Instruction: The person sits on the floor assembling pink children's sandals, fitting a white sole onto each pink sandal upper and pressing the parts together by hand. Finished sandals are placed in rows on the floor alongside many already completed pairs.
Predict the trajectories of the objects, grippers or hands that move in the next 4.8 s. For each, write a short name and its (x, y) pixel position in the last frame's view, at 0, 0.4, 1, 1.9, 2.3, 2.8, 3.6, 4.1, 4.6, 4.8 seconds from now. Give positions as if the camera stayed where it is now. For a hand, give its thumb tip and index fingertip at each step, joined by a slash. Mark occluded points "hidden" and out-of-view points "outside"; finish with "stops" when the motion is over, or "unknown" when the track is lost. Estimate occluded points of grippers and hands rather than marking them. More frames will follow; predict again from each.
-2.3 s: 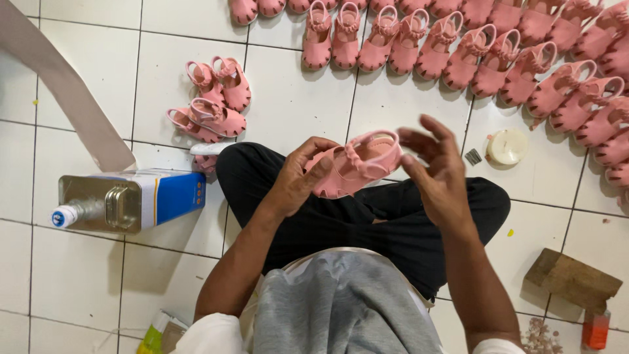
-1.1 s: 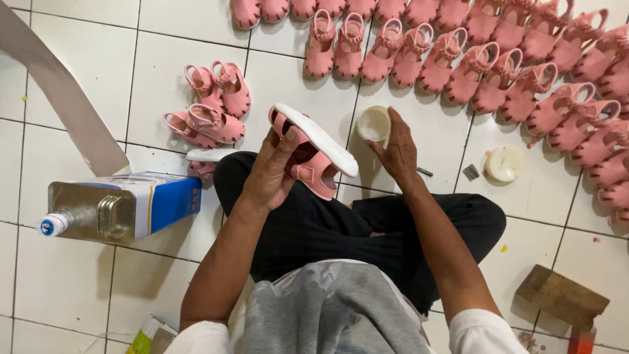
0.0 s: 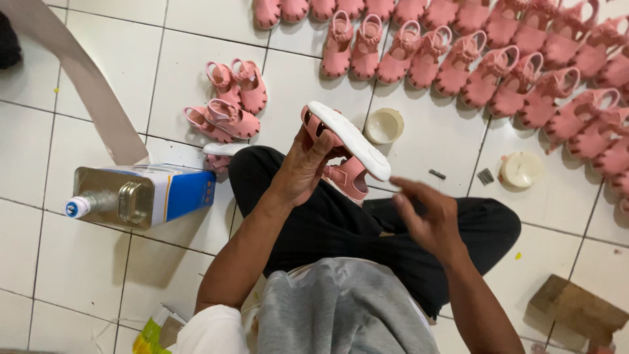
pink sandal with white sole: (344, 152) (357, 166) (360, 170) (324, 143) (340, 142) (356, 156) (343, 150) (340, 152) (352, 153) (355, 157)
left hand: (324, 135)/(336, 113) (338, 145)/(343, 125) (343, 152)/(348, 128) (297, 130)/(312, 112) (313, 130)/(326, 112) (333, 139)/(336, 122) (317, 134)/(324, 120) (311, 139)/(323, 119) (326, 136)/(332, 119) (331, 139)/(337, 122)
right hand: (398, 196)/(396, 180) (384, 205)/(372, 189) (380, 207)/(373, 198) (366, 136)/(381, 123) (389, 163)/(395, 154) (383, 195)/(373, 184) (399, 185)/(401, 167) (381, 148)/(387, 146) (391, 199)/(381, 179) (386, 192)/(377, 183)

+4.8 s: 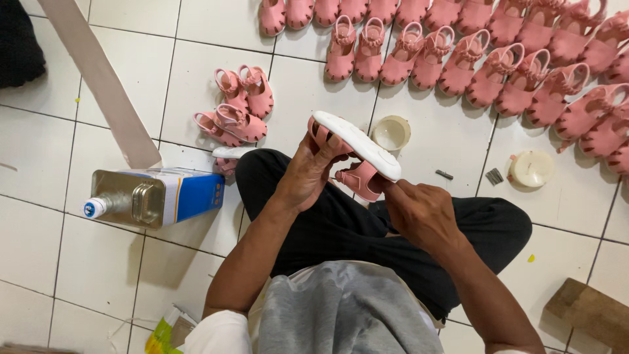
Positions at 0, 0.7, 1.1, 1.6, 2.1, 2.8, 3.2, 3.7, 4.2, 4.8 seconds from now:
pink sandal with white sole: (356, 155) (360, 164) (373, 168) (373, 178) (306, 61) (312, 49) stops
pink sandal with white sole: (258, 92) (258, 92) (258, 92) (258, 92) (258, 92) (255, 85) (286, 74) (356, 139) (374, 168) (394, 153)
left hand: (334, 139)/(340, 123) (339, 142)/(352, 139) (372, 199)/(371, 167) (371, 209)/(366, 153) (326, 80)/(287, 56) (269, 76)/(251, 65) (289, 71)/(288, 80) (358, 139)/(365, 125) (373, 143)/(367, 159) (379, 129)/(382, 157)
right hand: (390, 192)/(381, 183) (378, 196)/(393, 175) (409, 163)/(424, 137) (411, 158)/(417, 130) (462, 169)/(481, 145) (401, 151)/(420, 118) (390, 147)/(411, 107) (372, 137)/(384, 105) (381, 168)/(384, 150) (392, 191)/(403, 202)

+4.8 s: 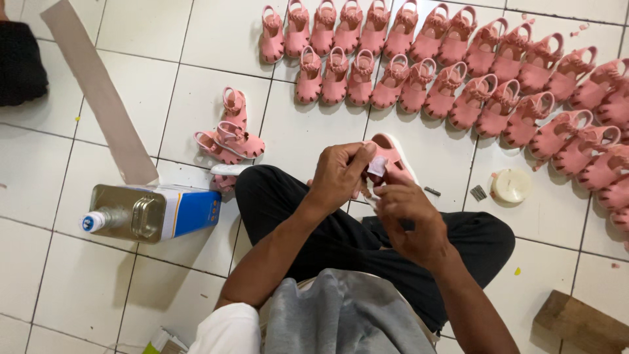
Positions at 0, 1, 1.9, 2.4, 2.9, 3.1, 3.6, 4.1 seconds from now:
pink sandal with white sole: (387, 165) (385, 180) (396, 189) (381, 191) (370, 177) (367, 172) (369, 172) (364, 194)
left hand: (372, 146)/(376, 172) (382, 170)/(372, 189) (381, 193)/(378, 201) (373, 169)/(372, 182) (381, 213)/(372, 178) (370, 208)/(354, 167) (374, 201)/(371, 189) (342, 174)/(377, 183)
right hand: (385, 204)/(396, 213) (390, 188)/(421, 177) (398, 194)/(431, 148) (376, 209)/(399, 185) (390, 180)/(415, 156) (391, 178)/(415, 151) (393, 175)/(413, 141) (396, 185)/(411, 154)

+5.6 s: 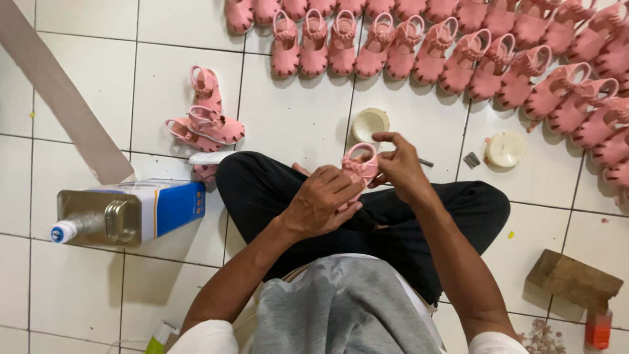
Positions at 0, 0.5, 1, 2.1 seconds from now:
pink sandal with white sole: (356, 173) (338, 173) (341, 163) (357, 193)
left hand: (359, 207)/(363, 185) (335, 193)/(337, 163) (345, 190)/(351, 155) (359, 226)/(375, 187)
right hand: (370, 154)/(374, 137) (353, 145)/(363, 123) (404, 154)/(394, 141) (395, 192)/(377, 191)

